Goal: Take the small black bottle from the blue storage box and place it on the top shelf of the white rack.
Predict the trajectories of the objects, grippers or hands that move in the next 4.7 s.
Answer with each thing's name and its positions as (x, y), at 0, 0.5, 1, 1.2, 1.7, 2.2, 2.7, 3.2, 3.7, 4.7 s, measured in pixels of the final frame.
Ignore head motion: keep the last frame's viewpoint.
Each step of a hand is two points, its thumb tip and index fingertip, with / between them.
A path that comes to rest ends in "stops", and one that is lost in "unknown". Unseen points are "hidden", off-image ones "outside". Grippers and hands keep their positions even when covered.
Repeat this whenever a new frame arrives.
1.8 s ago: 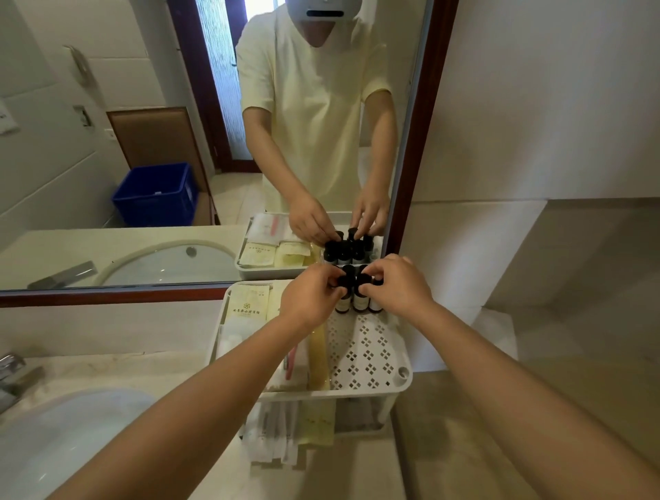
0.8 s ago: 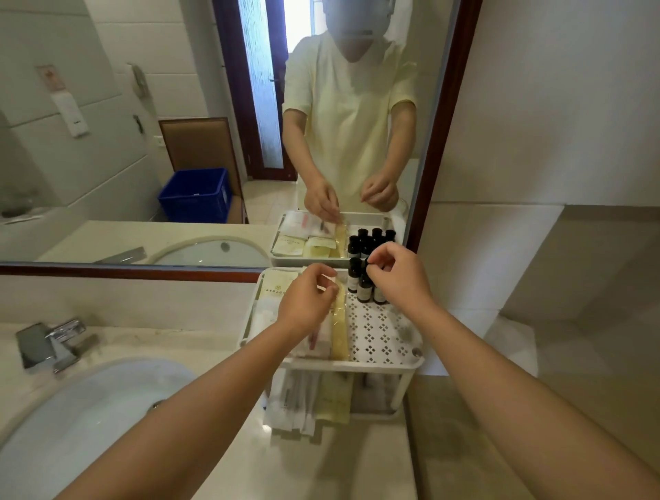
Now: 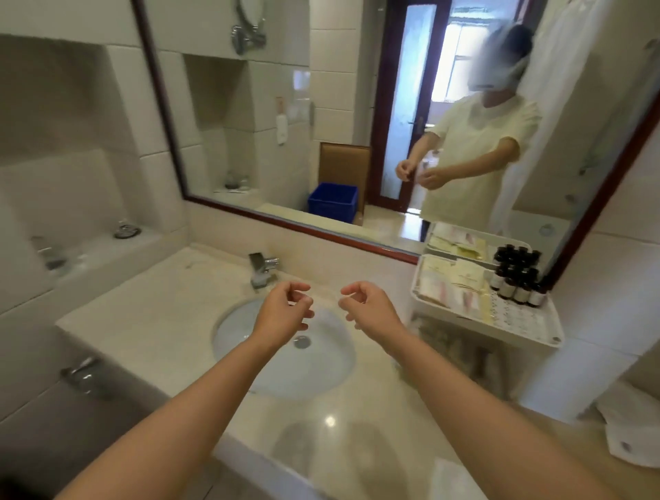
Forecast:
left hand: (306, 297)/(308, 289) (72, 412)/(78, 397) outside outside outside outside outside outside outside outside
right hand: (341, 300)/(341, 293) (132, 388)/(133, 376) outside outside outside outside outside outside outside outside

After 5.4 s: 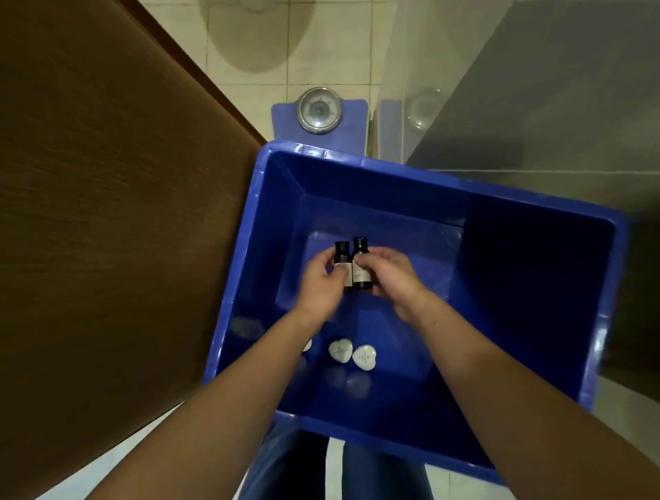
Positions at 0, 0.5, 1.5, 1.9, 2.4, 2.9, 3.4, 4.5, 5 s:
small black bottle with white label: (343, 268) (393, 321) hidden hidden hidden hidden hidden hidden hidden
small black bottle with white label: (362, 265) (432, 338) hidden hidden hidden hidden hidden hidden hidden
left hand: (340, 268)/(346, 250) (396, 321)/(420, 325) unknown
right hand: (356, 258)/(353, 254) (434, 322)/(422, 321) unknown

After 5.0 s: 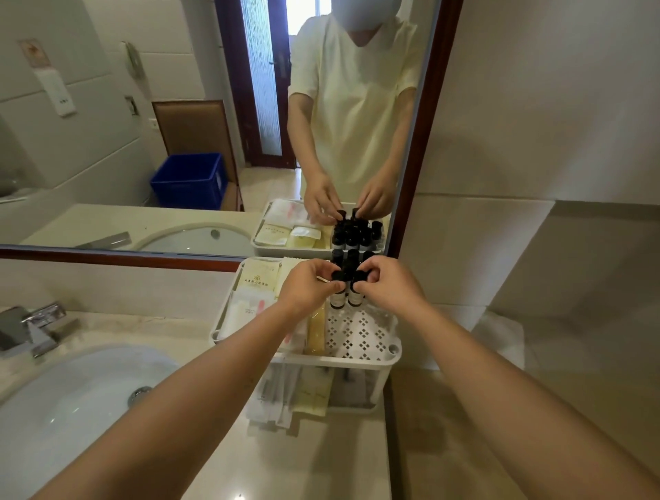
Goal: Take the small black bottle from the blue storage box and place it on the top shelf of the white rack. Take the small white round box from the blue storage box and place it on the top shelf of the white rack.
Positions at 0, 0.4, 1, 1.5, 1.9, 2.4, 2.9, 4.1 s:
left hand: (345, 284)/(339, 273) (351, 284)/(343, 271) (348, 288)/(338, 271) (337, 287)/(329, 271) (301, 305)/(294, 289) (136, 447)/(126, 427) outside unknown
right hand: (354, 284)/(355, 270) (355, 284)/(358, 271) (360, 288)/(364, 272) (373, 276)/(369, 266) (329, 298)/(323, 293) (175, 432)/(174, 418) outside unknown

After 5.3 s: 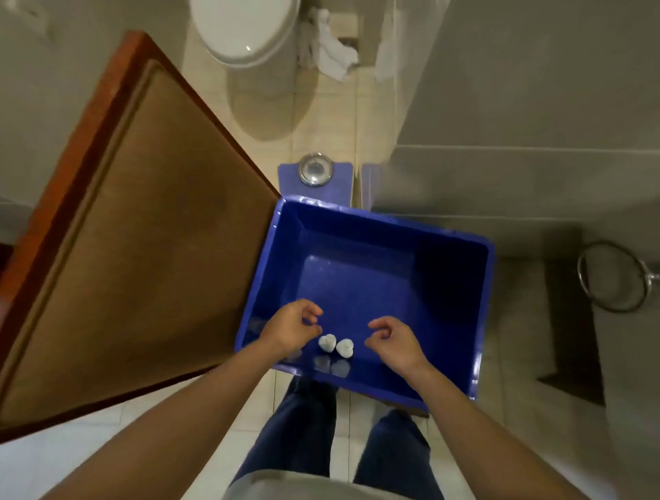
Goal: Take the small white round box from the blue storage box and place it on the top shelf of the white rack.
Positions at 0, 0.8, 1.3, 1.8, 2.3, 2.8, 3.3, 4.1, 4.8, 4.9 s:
small white rounded box: (327, 342) (327, 340) (328, 342) (328, 344) (340, 331) (377, 311) (500, 351) hidden hidden hidden
small white rounded box: (345, 347) (344, 345) (344, 346) (346, 347) (363, 332) (412, 331) (551, 391) hidden hidden hidden
left hand: (318, 330)/(320, 316) (325, 344)/(330, 328) (330, 345)/(330, 332) (333, 346)/(329, 339) (345, 333)/(341, 328) (378, 315)/(381, 309) (488, 340)/(502, 324) outside unknown
right hand: (369, 343)/(369, 329) (346, 349)/(345, 334) (342, 348)/(349, 339) (341, 348)/(351, 346) (358, 334)/(369, 329) (406, 332)/(407, 323) (542, 382)/(548, 371) outside unknown

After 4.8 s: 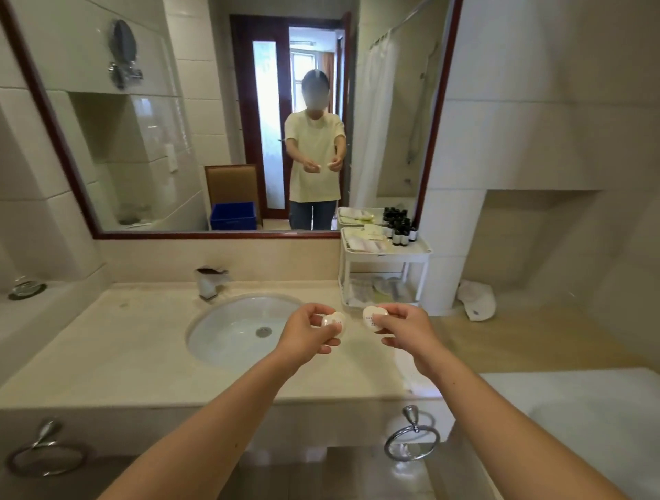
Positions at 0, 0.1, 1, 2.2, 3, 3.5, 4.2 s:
small white rounded box: (333, 324) (355, 308) (395, 232) (409, 227) (407, 230) (406, 233) hidden
small white rounded box: (374, 318) (391, 308) (416, 244) (412, 243) (416, 243) (416, 243) hidden
left hand: (337, 325)/(333, 315) (355, 314)/(352, 305) (397, 245)/(396, 239) (400, 243)/(396, 240) (371, 231)/(374, 230) (286, 286)/(289, 279) outside
right hand: (374, 316)/(373, 310) (390, 307)/(390, 301) (416, 243)/(418, 239) (415, 239)/(410, 240) (386, 232)/(383, 231) (316, 274)/(312, 271) (134, 445)/(117, 442)

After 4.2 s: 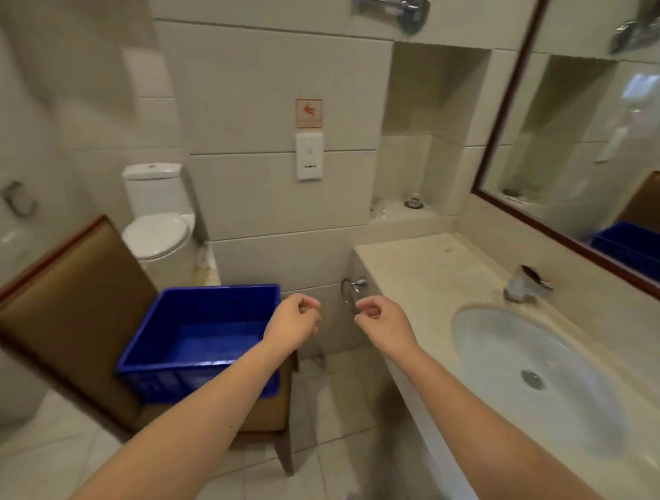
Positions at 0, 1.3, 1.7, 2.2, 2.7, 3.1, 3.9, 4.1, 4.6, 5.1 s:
small white rounded box: hidden hidden (148, 335) hidden hidden hidden hidden hidden (187, 359) (199, 323)
small white rounded box: hidden hidden (172, 386) (172, 386) (172, 386) (171, 386) (172, 383) (179, 379) (200, 352) (217, 315)
left hand: (311, 312)/(318, 306) (176, 299)/(178, 293) (161, 317)/(166, 312) (164, 362)/(172, 357) (167, 382)/(171, 380) (163, 382)/(168, 374) (159, 380)/(165, 375) (162, 381)/(166, 374) (184, 350)/(189, 352) (198, 321)/(200, 315)
right hand: (357, 319)/(354, 308) (211, 294)/(207, 289) (193, 313)/(195, 309) (186, 350)/(191, 346) (173, 377)/(177, 374) (173, 382)/(172, 380) (170, 381)/(174, 379) (182, 376)/(185, 372) (203, 348)/(199, 349) (215, 311)/(217, 312)

